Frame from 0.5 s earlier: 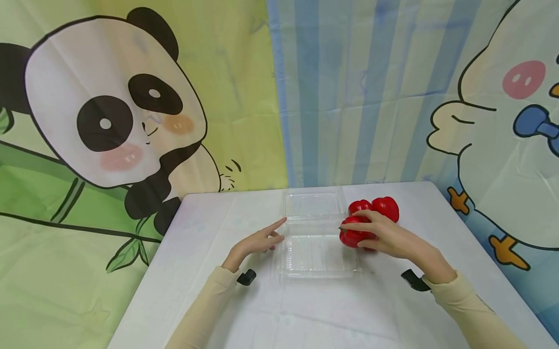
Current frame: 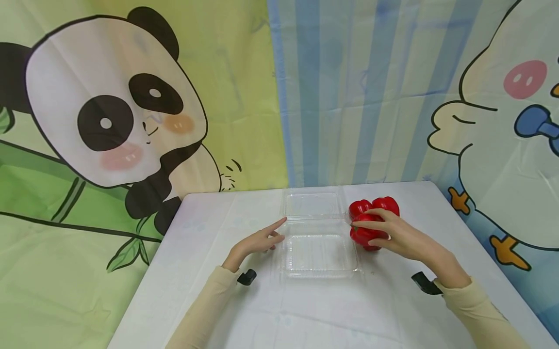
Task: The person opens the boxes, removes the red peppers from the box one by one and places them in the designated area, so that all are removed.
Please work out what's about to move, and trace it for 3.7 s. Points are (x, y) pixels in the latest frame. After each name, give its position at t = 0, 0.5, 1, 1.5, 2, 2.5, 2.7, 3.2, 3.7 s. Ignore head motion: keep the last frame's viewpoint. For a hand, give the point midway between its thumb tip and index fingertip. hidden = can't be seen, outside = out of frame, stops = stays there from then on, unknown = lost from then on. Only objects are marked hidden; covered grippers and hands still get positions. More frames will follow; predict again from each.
red bell pepper: (367, 229) (381, 227) (397, 225) (404, 230) (399, 236) stops
right hand: (362, 239) (374, 236) (390, 231) (399, 231) stops

